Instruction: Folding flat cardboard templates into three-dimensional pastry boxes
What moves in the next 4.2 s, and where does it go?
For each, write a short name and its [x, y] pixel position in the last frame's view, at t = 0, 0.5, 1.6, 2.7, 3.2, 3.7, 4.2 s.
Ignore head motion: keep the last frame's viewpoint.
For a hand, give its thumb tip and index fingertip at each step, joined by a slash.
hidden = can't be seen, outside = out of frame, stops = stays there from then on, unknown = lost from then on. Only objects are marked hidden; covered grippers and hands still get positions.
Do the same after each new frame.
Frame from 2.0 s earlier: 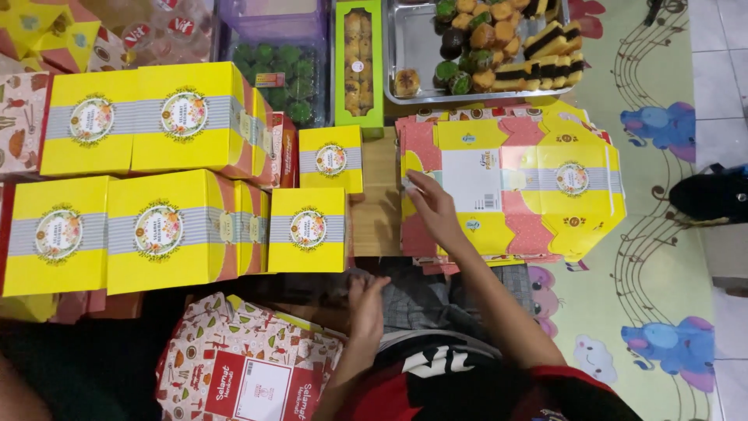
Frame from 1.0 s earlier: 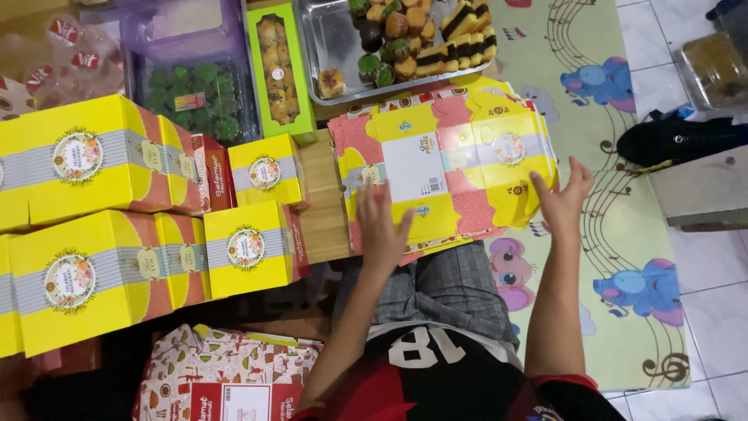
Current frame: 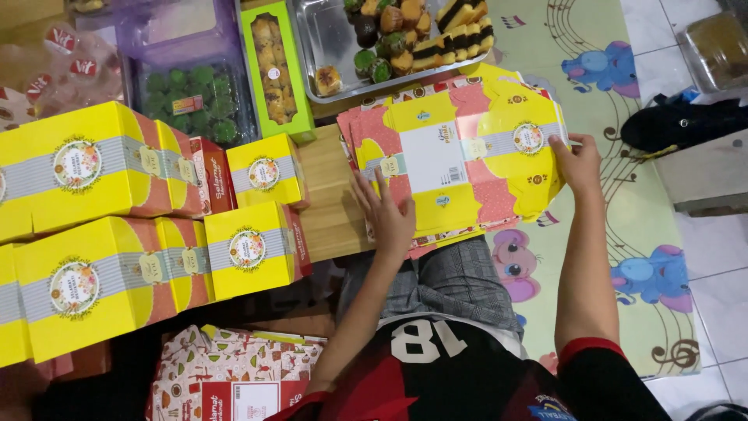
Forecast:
yellow and pink cardboard box template with white inside: [465, 153] [471, 151] [480, 149] [477, 167] [430, 152] [429, 151] [416, 158]
left hand: [407, 198]/[376, 169] [468, 233]/[449, 187] [467, 227]/[442, 187] [411, 193]/[411, 190] [405, 200]/[389, 197] [395, 197]/[384, 194] [401, 194]/[383, 179]
right hand: [550, 136]/[568, 137] [551, 157]/[570, 159] [578, 157]/[597, 153] [496, 177]/[492, 130] [423, 168]/[428, 147] [434, 171]/[436, 153] [474, 187]/[482, 167]

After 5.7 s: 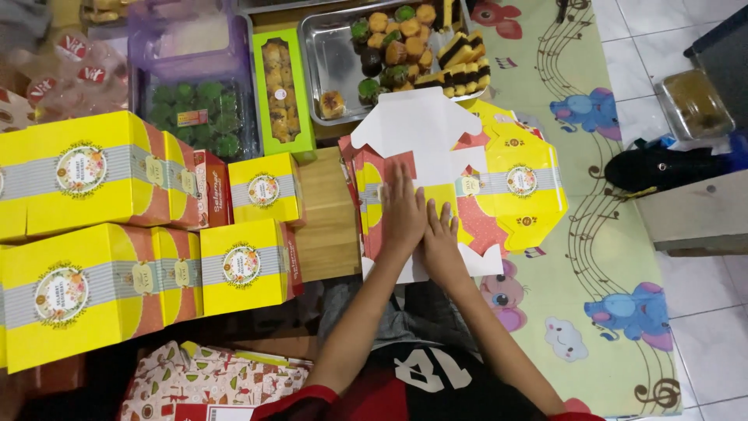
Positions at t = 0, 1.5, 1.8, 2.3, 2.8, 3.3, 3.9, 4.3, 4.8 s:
yellow and pink cardboard box template with white inside: [425, 187] [421, 189] [420, 188] [425, 199] [418, 205] [418, 209] stops
left hand: [421, 186]/[408, 162] [420, 190]/[413, 166] [401, 186]/[397, 162] [398, 155]/[385, 133] [417, 166]/[405, 146] [419, 171]/[408, 150] [428, 178]/[414, 151] stops
right hand: [422, 238]/[419, 209] [418, 188]/[414, 169] [407, 195]/[410, 170] [407, 206]/[410, 180] [439, 206]/[424, 199] [430, 156]/[459, 129] [395, 171]/[410, 153] [398, 168]/[411, 150] [418, 157]/[416, 146]

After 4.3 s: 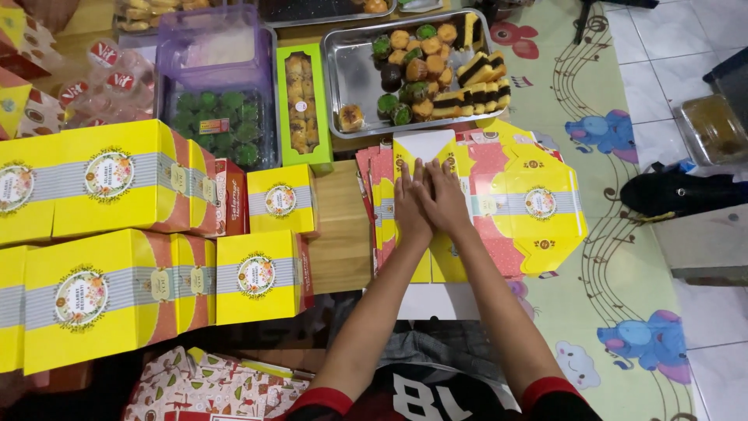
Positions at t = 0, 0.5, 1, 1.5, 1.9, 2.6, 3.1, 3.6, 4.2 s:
yellow and pink cardboard box template with white inside: [431, 225] [432, 229] [431, 237] [433, 240] [434, 241] [435, 240] [435, 240] [434, 237] [429, 238]
left hand: [439, 195]/[430, 168] [438, 191]/[431, 168] [436, 201]/[432, 177] [437, 202]/[430, 178] [440, 206]/[430, 178] [442, 206]/[429, 177] [443, 204]/[432, 176] [419, 188]/[416, 169] [401, 183]/[371, 163]
right hand: [413, 182]/[426, 165] [432, 171]/[431, 161] [444, 155]/[442, 134] [420, 163]/[417, 151] [412, 166]/[415, 155] [405, 170]/[403, 151] [409, 170]/[402, 156] [433, 192]/[443, 162] [433, 205]/[469, 156]

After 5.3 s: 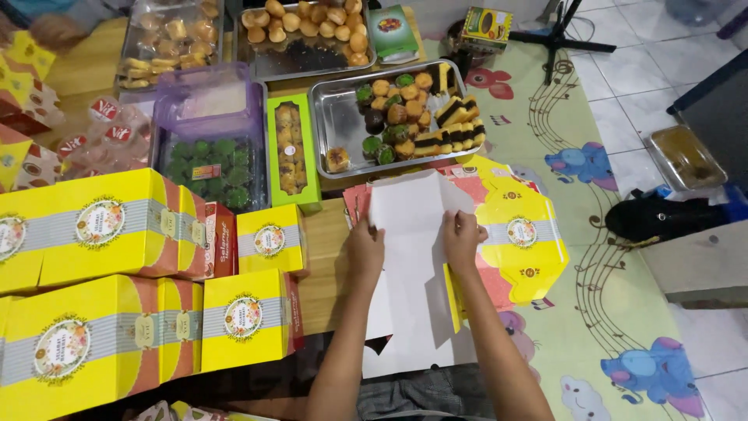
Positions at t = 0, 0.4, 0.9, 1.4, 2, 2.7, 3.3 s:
yellow and pink cardboard box template with white inside: [415, 269] [425, 267] [420, 286] stops
left hand: [382, 233]/[369, 219] [390, 225]/[387, 221] [374, 247]/[386, 229] [417, 252]/[412, 240] [419, 249]/[410, 238] [426, 261]/[415, 236] [424, 265]/[411, 238]
right hand: [452, 212]/[450, 221] [466, 222]/[487, 197] [471, 260]/[446, 244] [456, 261]/[440, 237] [452, 270]/[435, 243] [435, 266]/[427, 243] [424, 266]/[426, 239]

